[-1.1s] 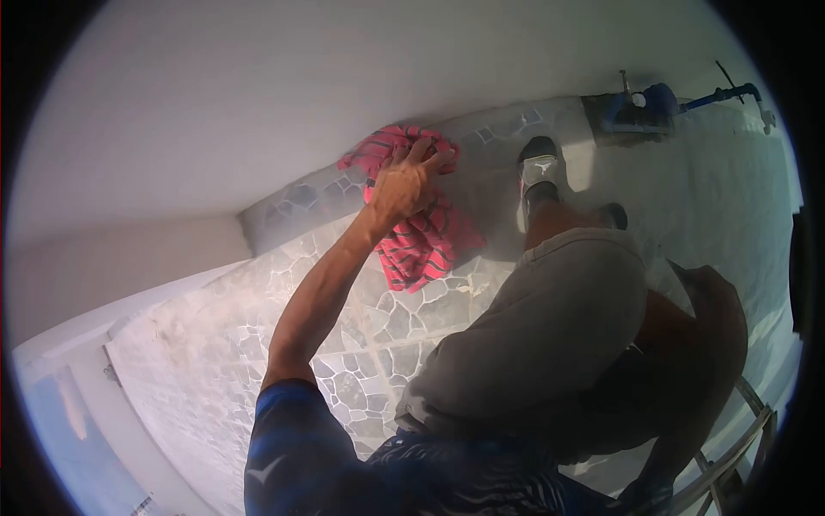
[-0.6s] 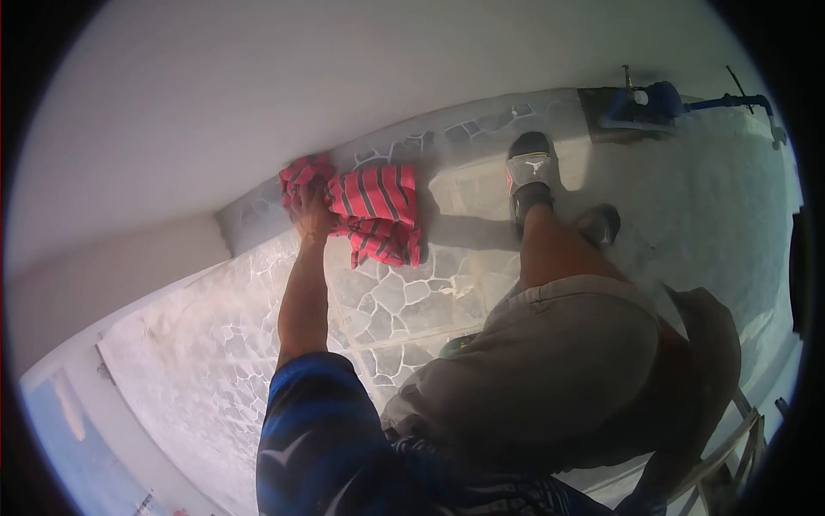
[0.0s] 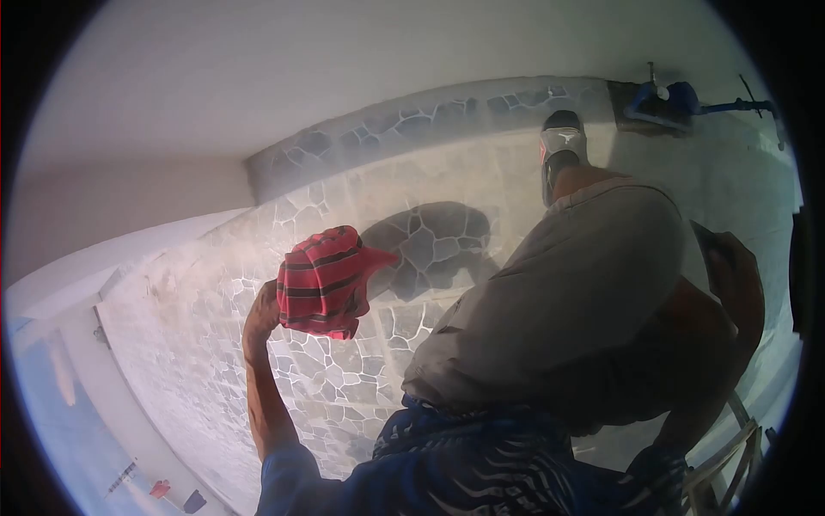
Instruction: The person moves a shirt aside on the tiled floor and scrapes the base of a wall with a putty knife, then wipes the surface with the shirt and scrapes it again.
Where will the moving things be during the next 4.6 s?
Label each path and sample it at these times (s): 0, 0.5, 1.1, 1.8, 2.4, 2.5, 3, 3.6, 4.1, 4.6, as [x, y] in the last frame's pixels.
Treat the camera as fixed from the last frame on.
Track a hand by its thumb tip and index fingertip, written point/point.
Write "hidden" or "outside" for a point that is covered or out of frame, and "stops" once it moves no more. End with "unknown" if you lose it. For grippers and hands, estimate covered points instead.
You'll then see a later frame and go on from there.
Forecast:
red striped shirt: [325, 281] [441, 144] [311, 358] [333, 214] [322, 238] [294, 308] [337, 360] [387, 181] [286, 332] [323, 348]
dark flat putty knife: [703, 235] [706, 246] [701, 250] [698, 246] [704, 250] [700, 244] [700, 238] [689, 228] [686, 214] [677, 204]
left hand: [298, 300]/[297, 282] [505, 167]/[481, 124] [323, 364]/[314, 358] [355, 238]/[344, 208] [326, 268]/[320, 265] [316, 328]/[311, 325] [326, 353]/[318, 338] [359, 192]/[368, 165] [281, 342]/[278, 342] [342, 350]/[334, 347]
right hand: [721, 257]/[722, 237] [706, 245]/[708, 244] [710, 258]/[708, 241] [706, 251]/[699, 233] [715, 260]/[710, 244] [716, 259]/[712, 243] [704, 247]/[710, 224] [697, 238]/[698, 219] [695, 221]/[693, 209] [688, 217]/[690, 194]

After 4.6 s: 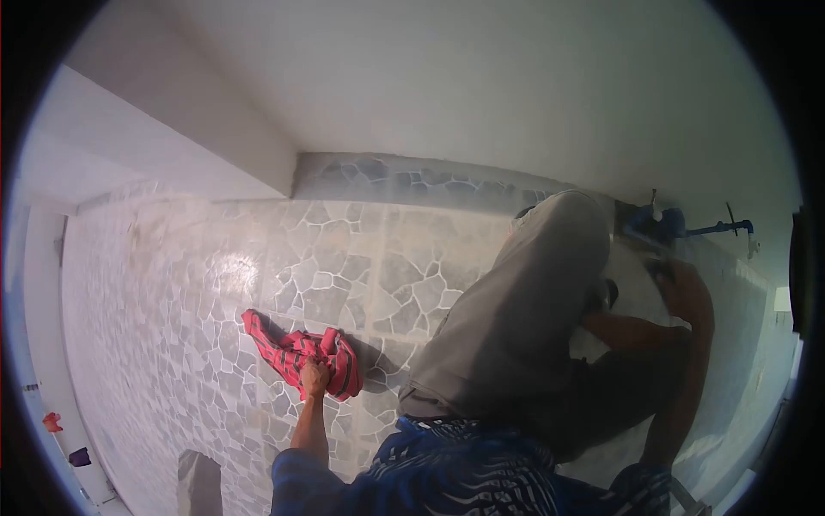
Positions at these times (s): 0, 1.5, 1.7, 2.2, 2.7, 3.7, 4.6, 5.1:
red striped shirt: [303, 355] hidden [291, 274] [320, 281] [318, 286] hidden hidden hidden
dark flat putty knife: [657, 271] [535, 169] [500, 182] [476, 194] [469, 190] [460, 180] [433, 171] [424, 168]
left hand: [322, 362]/[313, 358] [353, 326]/[339, 319] [375, 290]/[360, 285] [399, 236]/[388, 235] [395, 236]/[384, 236] unknown
right hand: [664, 278]/[666, 265] [545, 183]/[534, 175] [509, 188]/[502, 181] [486, 199]/[482, 190] [476, 190]/[474, 183] [469, 184]/[466, 179] [444, 179]/[440, 174] [434, 174]/[432, 170]

